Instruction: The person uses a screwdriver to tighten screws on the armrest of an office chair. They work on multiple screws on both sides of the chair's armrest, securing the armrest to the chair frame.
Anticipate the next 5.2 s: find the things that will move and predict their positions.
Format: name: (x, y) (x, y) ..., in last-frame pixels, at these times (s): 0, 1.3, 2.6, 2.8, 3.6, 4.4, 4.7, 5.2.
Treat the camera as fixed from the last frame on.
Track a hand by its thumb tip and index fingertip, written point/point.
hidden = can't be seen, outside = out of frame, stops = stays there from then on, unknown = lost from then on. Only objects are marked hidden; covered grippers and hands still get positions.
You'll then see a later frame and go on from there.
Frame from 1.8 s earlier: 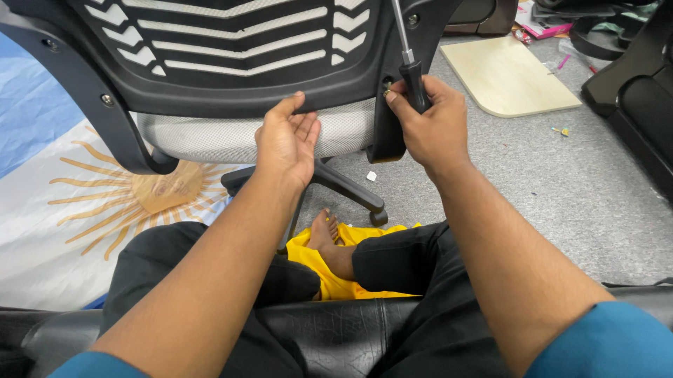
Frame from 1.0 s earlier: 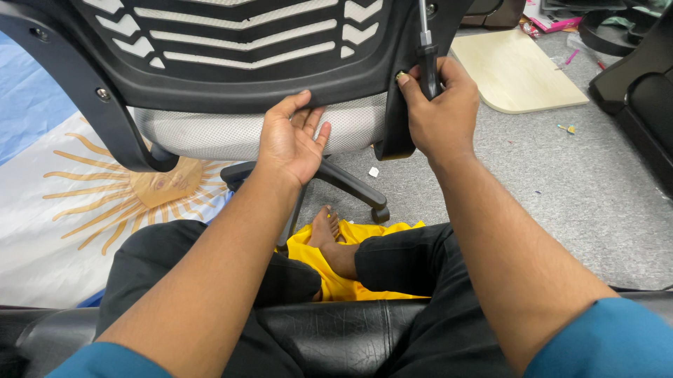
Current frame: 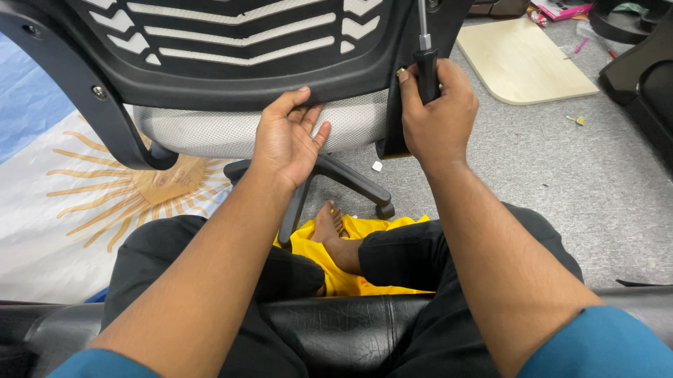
black-handled screwdriver: (426, 57) (460, 138) (444, 138) (455, 120) (445, 117) (441, 124) (443, 125) (449, 118)
small brass screw: (401, 71) (414, 56) (415, 55) (413, 57) (416, 53) (410, 58) stops
left hand: (302, 91)/(311, 87) (320, 99)/(312, 103) (307, 94)/(307, 103) (304, 93)/(311, 100) (299, 80)/(318, 100) (303, 78)/(313, 92) (303, 81)/(313, 94) (316, 84)/(316, 102)
right hand: (406, 73)/(415, 78) (464, 164)/(467, 138) (440, 171)/(456, 136) (466, 157)/(477, 119) (467, 129)/(450, 126) (463, 131)/(445, 141) (466, 131)/(448, 145) (455, 137)/(463, 116)

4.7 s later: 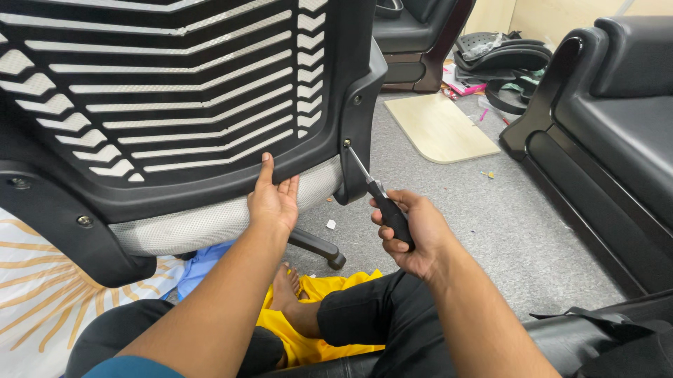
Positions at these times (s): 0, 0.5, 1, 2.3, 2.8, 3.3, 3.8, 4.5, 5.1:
black and white mesh office chair: (227, 139) (228, 138) (224, 137) (215, 139) (216, 140) (214, 142) (215, 143) (212, 139) (210, 141)
left hand: (267, 156)/(276, 164) (278, 159)/(278, 171) (274, 157)/(275, 170) (267, 158)/(269, 166) (265, 159)/(264, 162) (262, 161)/(259, 164) (260, 163)/(262, 160) stops
right hand: (392, 193)/(381, 204) (383, 198)/(389, 182) (384, 194)/(378, 197) (388, 185)/(374, 175) (378, 194)/(381, 198) (373, 193)/(373, 172) (388, 189)/(378, 192) (380, 192)/(379, 176) (383, 192)/(378, 199)

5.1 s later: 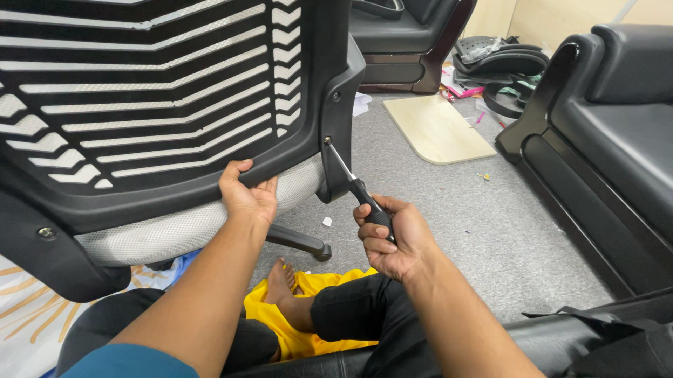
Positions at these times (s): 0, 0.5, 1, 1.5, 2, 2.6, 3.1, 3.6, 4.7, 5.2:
right hand: (374, 194)/(369, 201) (359, 204)/(363, 197) (366, 191)/(365, 177) (370, 192)/(368, 203) (364, 194)/(365, 174) (370, 194)/(357, 195) (369, 194)/(373, 182) (372, 189)/(358, 180) (361, 194)/(361, 176) (371, 192)/(367, 200)

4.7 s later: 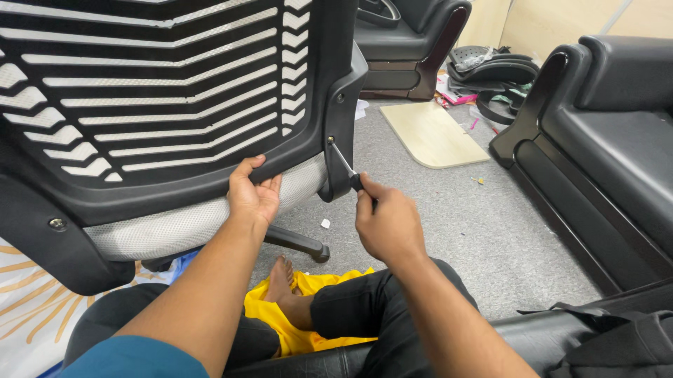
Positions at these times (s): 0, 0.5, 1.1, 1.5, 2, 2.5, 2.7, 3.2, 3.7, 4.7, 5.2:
left hand: (261, 160)/(259, 157) (260, 158)/(257, 160) (255, 158)/(255, 156) (254, 160)/(253, 159) (251, 157)/(250, 156) (253, 160)/(254, 160) (253, 161)/(251, 159) (255, 159)/(254, 158) (245, 158)/(247, 160) (322, 150)/(321, 150) (312, 142)/(321, 144)
right hand: (362, 192)/(362, 174) (372, 190)/(367, 198) (364, 191)/(364, 172) (373, 184)/(364, 185) (368, 193)/(372, 185) (361, 195)/(362, 182) (366, 189)/(358, 193) (358, 195)/(359, 208) (360, 198)/(359, 199) (367, 207)/(360, 200) (361, 207)/(367, 187)

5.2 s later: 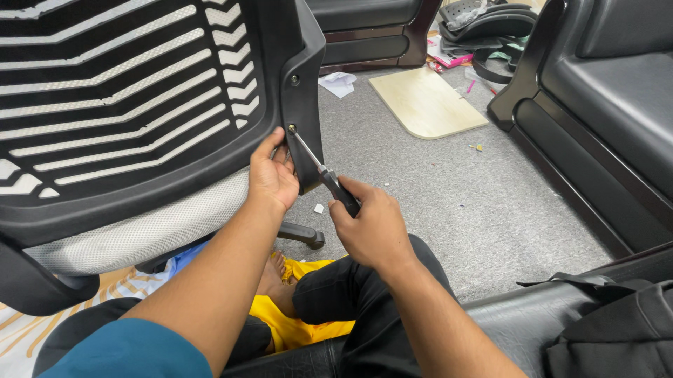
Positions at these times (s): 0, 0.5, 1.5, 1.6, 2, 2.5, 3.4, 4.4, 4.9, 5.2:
black-handled screwdriver: (328, 177) (323, 167) (323, 178) (323, 177) (319, 166) (318, 170) (307, 193) (196, 251) (183, 267) (163, 297)
small brass screw: (291, 128) (292, 125) (289, 131) (289, 130) (287, 128) (291, 128) (261, 111) stops
black and white mesh office chair: (147, 136) (152, 136) (144, 139) (144, 137) (142, 136) (143, 136) (139, 136) (126, 133) (122, 132) (113, 125)
left hand: (279, 130)/(292, 131) (260, 119)/(287, 127) (261, 125)/(283, 132) (260, 124)/(285, 130) (261, 119)/(281, 127) (264, 123)/(279, 129) (250, 157)/(263, 159) (82, 212)/(77, 221) (169, 222)/(184, 221) (56, 278)/(23, 289)
right hand: (332, 201)/(339, 177) (330, 181)/(332, 171) (340, 185)/(328, 192) (335, 189)/(335, 197) (329, 192)/(326, 165) (327, 179)/(323, 166) (321, 204)/(301, 207) (227, 270)/(203, 264) (207, 291)/(195, 268) (188, 321)/(178, 292)

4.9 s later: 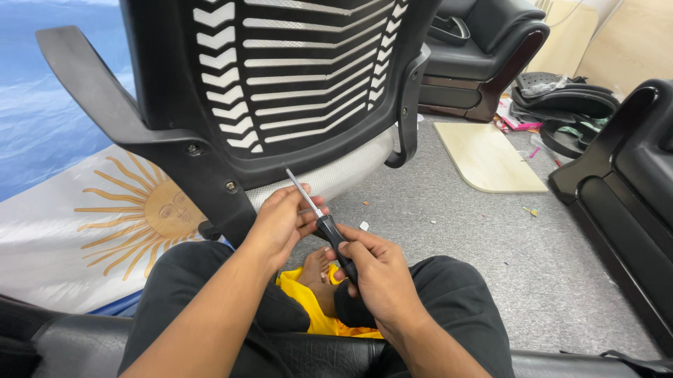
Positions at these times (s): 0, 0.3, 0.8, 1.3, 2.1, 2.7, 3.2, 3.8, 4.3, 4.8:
black-handled screwdriver: (326, 223) (305, 242) (285, 236) (285, 236) (275, 234) (280, 229) (277, 227) (286, 227) (290, 219) (286, 215)
left hand: (301, 190)/(308, 193) (219, 208)/(189, 211) (228, 193)/(200, 160) (228, 193)/(202, 160) (217, 156)/(194, 146) (216, 157)/(197, 144) (218, 158)/(208, 144) (219, 160)/(203, 147) (220, 156)/(204, 150) (213, 154)/(211, 151)
right hand: (345, 246)/(329, 227) (324, 264)/(312, 243) (301, 257)/(296, 236) (301, 261)/(303, 235) (280, 249)/(284, 224) (306, 237)/(285, 239) (294, 232)/(290, 257) (312, 233)/(299, 254) (300, 239)/(302, 228) (311, 218)/(305, 235)

